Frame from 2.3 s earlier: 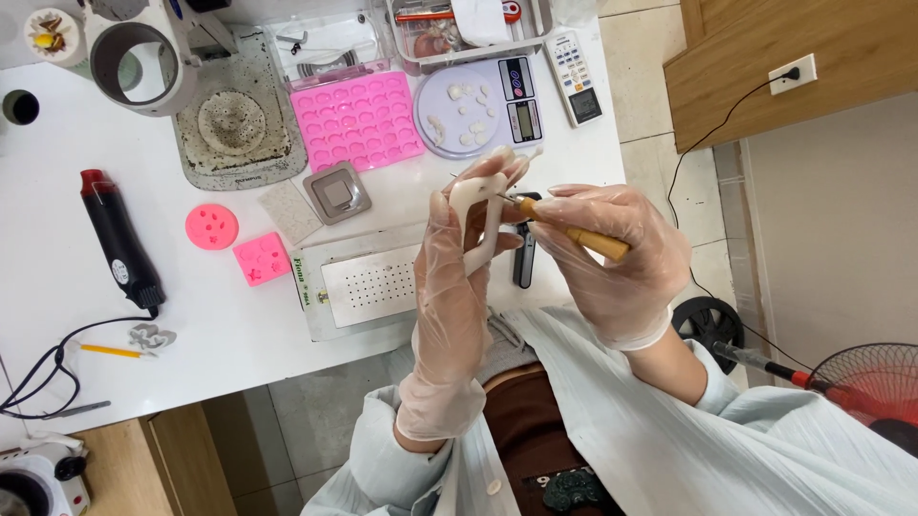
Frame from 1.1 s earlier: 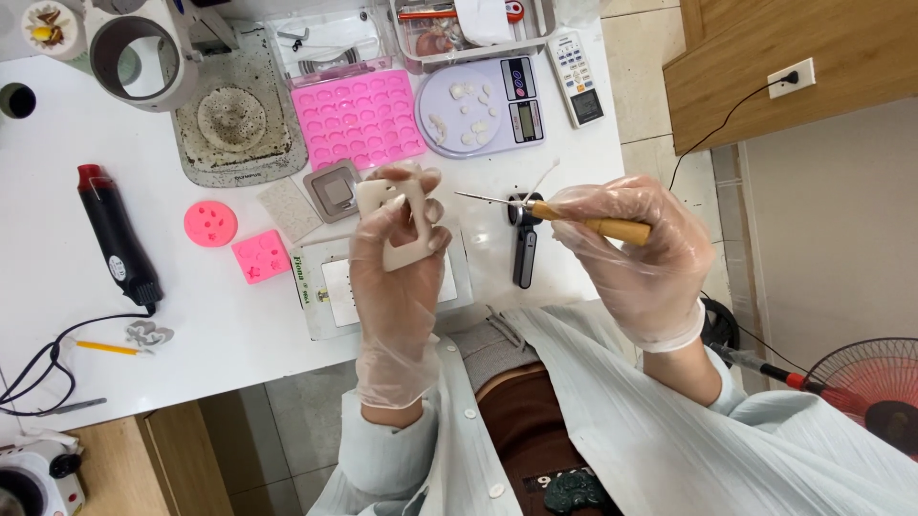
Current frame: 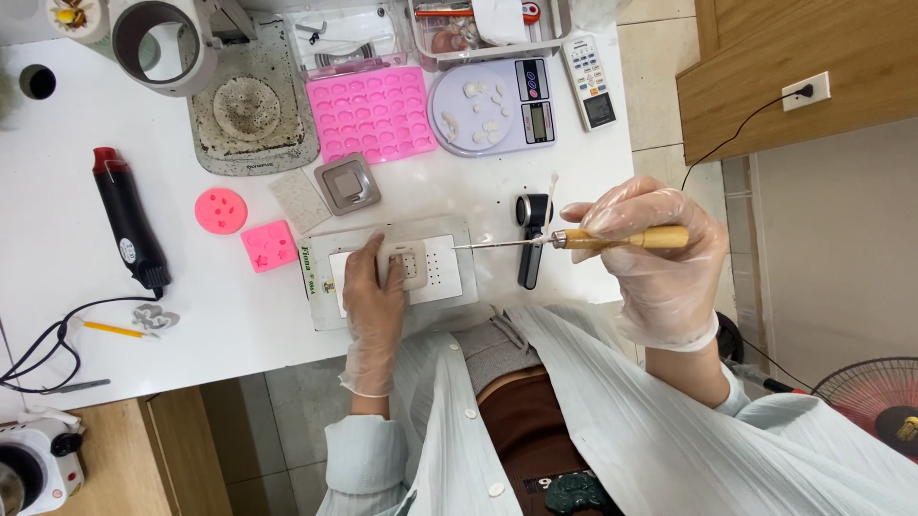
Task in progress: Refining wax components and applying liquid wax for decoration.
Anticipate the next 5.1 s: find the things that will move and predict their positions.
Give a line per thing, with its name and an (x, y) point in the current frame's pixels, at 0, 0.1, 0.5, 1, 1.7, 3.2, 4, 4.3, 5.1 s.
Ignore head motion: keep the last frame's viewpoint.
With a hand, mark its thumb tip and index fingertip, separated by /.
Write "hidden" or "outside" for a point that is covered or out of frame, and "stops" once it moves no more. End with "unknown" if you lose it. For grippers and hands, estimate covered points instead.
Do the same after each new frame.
wooden-handled awl: (571, 239) (565, 241) (533, 275) (521, 278) (655, 249) hidden (452, 215) stops
short white wick: (551, 198) (545, 199) (503, 261) (494, 252) (415, 215) (457, 254) (490, 213) (491, 222) (511, 198)
left hand: (397, 261)/(378, 235) (400, 263)/(377, 236) (409, 235)/(485, 258) (488, 260)/(493, 263) (399, 205)/(402, 201) (454, 253)/(466, 268) (444, 249)/(474, 250) (479, 243)/(503, 248) (462, 269)/(473, 269)
right hand: (602, 258)/(609, 235) (595, 257)/(603, 237) (553, 279)/(561, 260) (536, 295)/(535, 268) (677, 257)/(686, 251) (459, 233)/(448, 234) (503, 190)/(492, 193) (505, 199)/(491, 209) (519, 184)/(513, 189)

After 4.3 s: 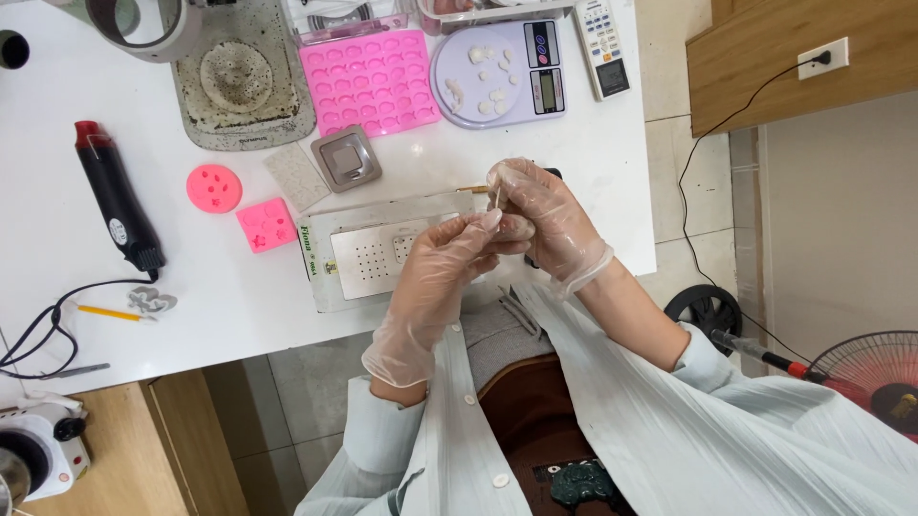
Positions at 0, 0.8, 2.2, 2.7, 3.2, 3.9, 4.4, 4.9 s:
short white wick: (496, 199) (517, 174) (515, 195) (513, 187) (507, 200) (485, 220) (489, 243) (500, 229)
left hand: (485, 221)/(509, 226) (467, 249)/(478, 249) (510, 235)/(508, 207) (509, 216)/(505, 191) (496, 220)/(489, 216) (475, 238)/(478, 212) (474, 257)/(474, 247) (443, 273)/(393, 193)
right hand: (511, 175)/(496, 187) (526, 159)/(519, 165) (533, 160)/(528, 171) (529, 174)/(531, 184) (516, 195)/(526, 177) (503, 231)/(497, 202) (509, 249)/(507, 229) (515, 228)/(518, 215)

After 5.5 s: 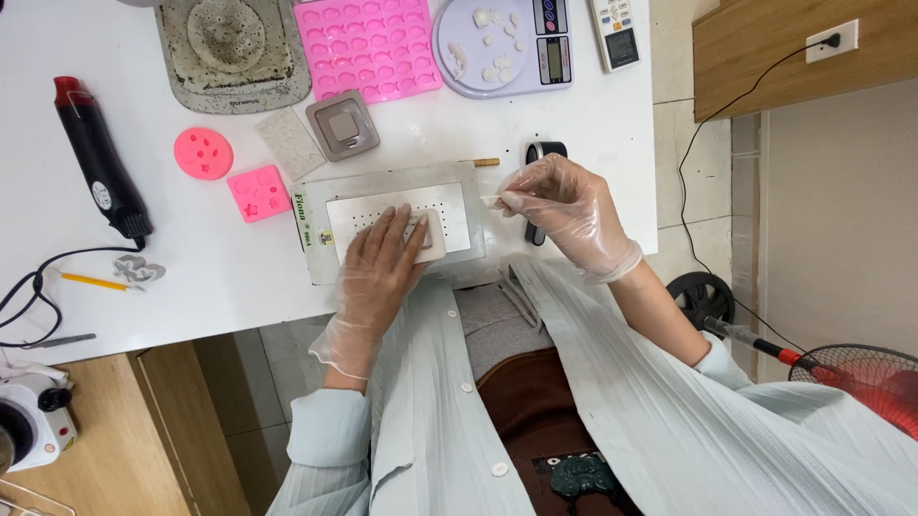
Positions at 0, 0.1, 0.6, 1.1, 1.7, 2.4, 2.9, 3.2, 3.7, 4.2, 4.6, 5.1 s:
white square wax frame: (417, 236) (409, 235) (470, 164) (556, 100) (624, 114) (646, 108) (652, 106) (649, 108) (662, 100) (657, 99) (663, 100) (656, 101)
short white wick: (495, 198) (496, 199) (549, 172) (624, 123) (621, 102) (617, 101) (617, 98) (611, 103) (606, 109) (615, 126) (606, 123) (599, 120)
left hand: (424, 268)/(423, 219) (426, 256)/(417, 217) (382, 171)/(462, 123) (532, 155)/(452, 26) (569, 169)/(489, 53) (573, 154)/(500, 66) (570, 153)/(515, 65) (572, 154)/(519, 72) (577, 155)/(552, 75) (562, 155)/(547, 81) (568, 162)/(570, 78) (563, 162)/(561, 86)
right hand: (513, 197)/(518, 191) (514, 197)/(517, 186) (564, 178)/(566, 163) (639, 125)/(657, 118) (618, 110)/(666, 93) (612, 112)/(658, 97) (616, 110)/(657, 97) (601, 119)/(645, 92) (603, 122)/(639, 103) (597, 141)/(625, 110) (606, 132)/(629, 115) (602, 141)/(622, 114)

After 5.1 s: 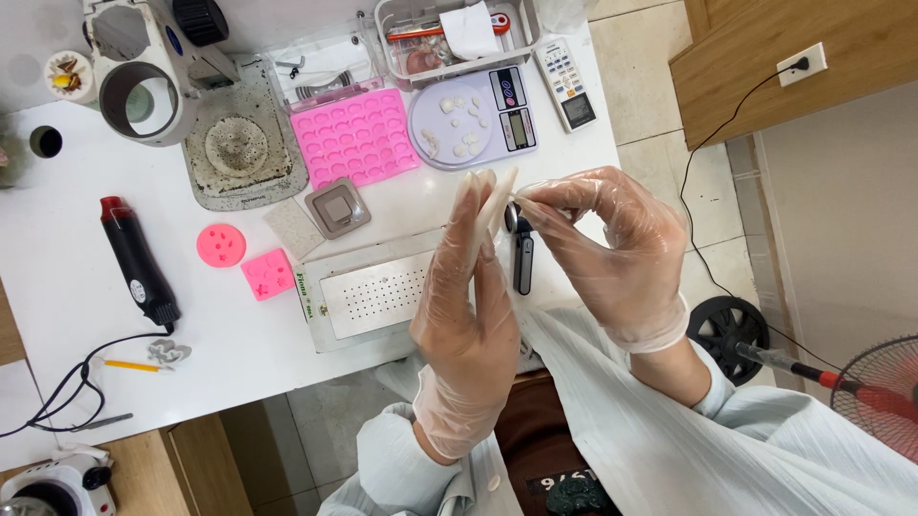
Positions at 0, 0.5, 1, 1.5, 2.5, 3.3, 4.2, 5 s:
white square wax frame: (493, 214) (498, 215) (524, 217) (523, 233) (487, 249) (488, 253) (486, 262) (484, 266)
left hand: (487, 240)/(463, 188) (489, 242)/(472, 191) (515, 287)/(547, 254) (508, 281)/(528, 257) (473, 250)/(464, 205) (489, 248)/(475, 193) (491, 252)/(484, 205) (489, 250)/(483, 200)
right hand: (525, 215)/(534, 193) (526, 214)/(534, 196) (545, 229)/(566, 206) (535, 237)/(560, 212) (505, 205)/(513, 218) (519, 181)/(512, 194) (517, 214)/(529, 220) (520, 214)/(522, 216)

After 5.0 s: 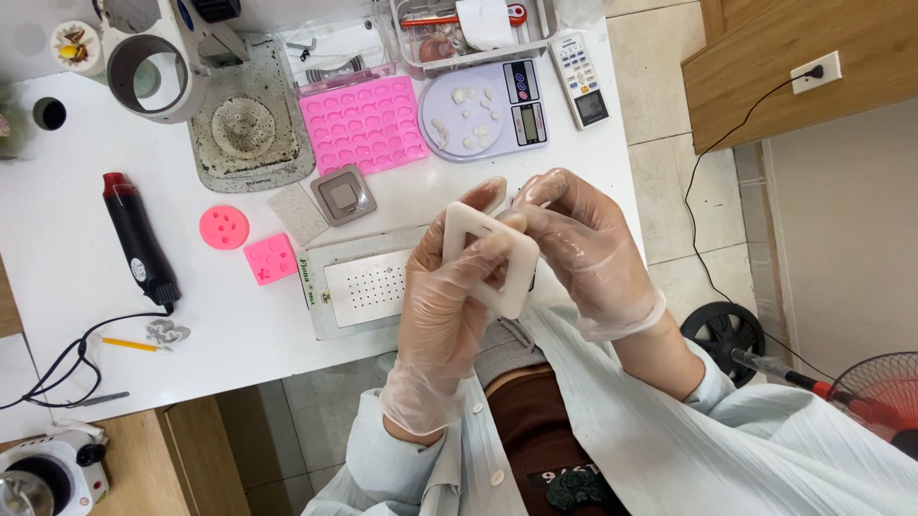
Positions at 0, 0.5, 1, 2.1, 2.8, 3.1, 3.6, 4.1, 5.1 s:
white square wax frame: (491, 259) (487, 259) (487, 265) (422, 308) (304, 361) (283, 369) (285, 374) (311, 384) outside
left hand: (497, 243)/(492, 192) (503, 251)/(488, 200) (503, 256)/(490, 213) (395, 315)/(366, 277) (275, 368)/(240, 336) (249, 379)/(224, 348) (219, 394)/(234, 350) (279, 403)/(242, 376) outside
right hand: (530, 208)/(531, 210) (521, 218)/(520, 212) (514, 224)/(509, 220) (442, 276)/(449, 282) (322, 332)/(333, 333) (306, 340)/(313, 339) (304, 329)/(317, 336) (315, 345)/(331, 349) outside

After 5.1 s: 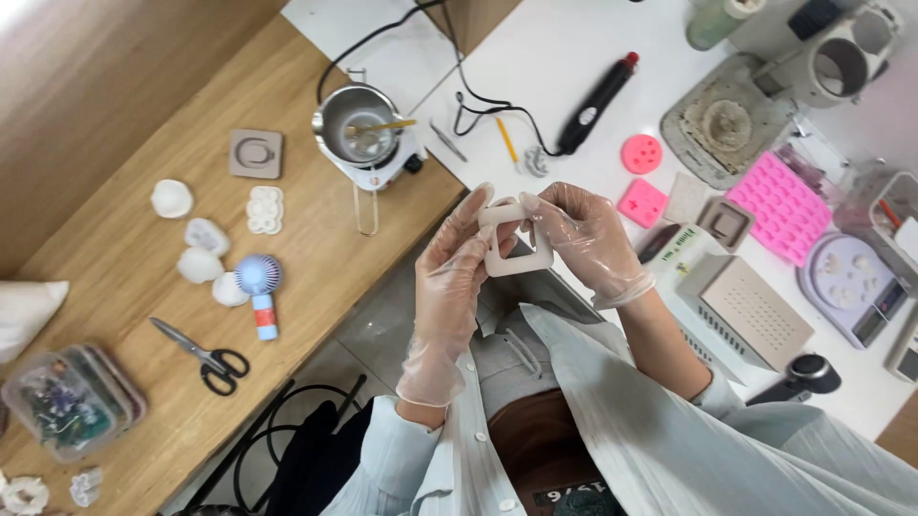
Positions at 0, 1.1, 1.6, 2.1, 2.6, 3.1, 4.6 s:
white square wax frame: (515, 238) (393, 138) (395, 130) (416, 165) (437, 185) (440, 196) (439, 196)
left hand: (484, 232)/(483, 194) (363, 136)/(358, 105) (364, 122)/(358, 96) (395, 168)/(393, 159) (420, 193)/(416, 172) (426, 205)/(423, 188) (415, 194)/(420, 185)
right hand: (533, 203)/(529, 222) (396, 106)/(401, 117) (396, 97)/(404, 114) (422, 141)/(430, 146) (451, 172)/(458, 168) (457, 180)/(460, 179) (451, 173)/(454, 179)

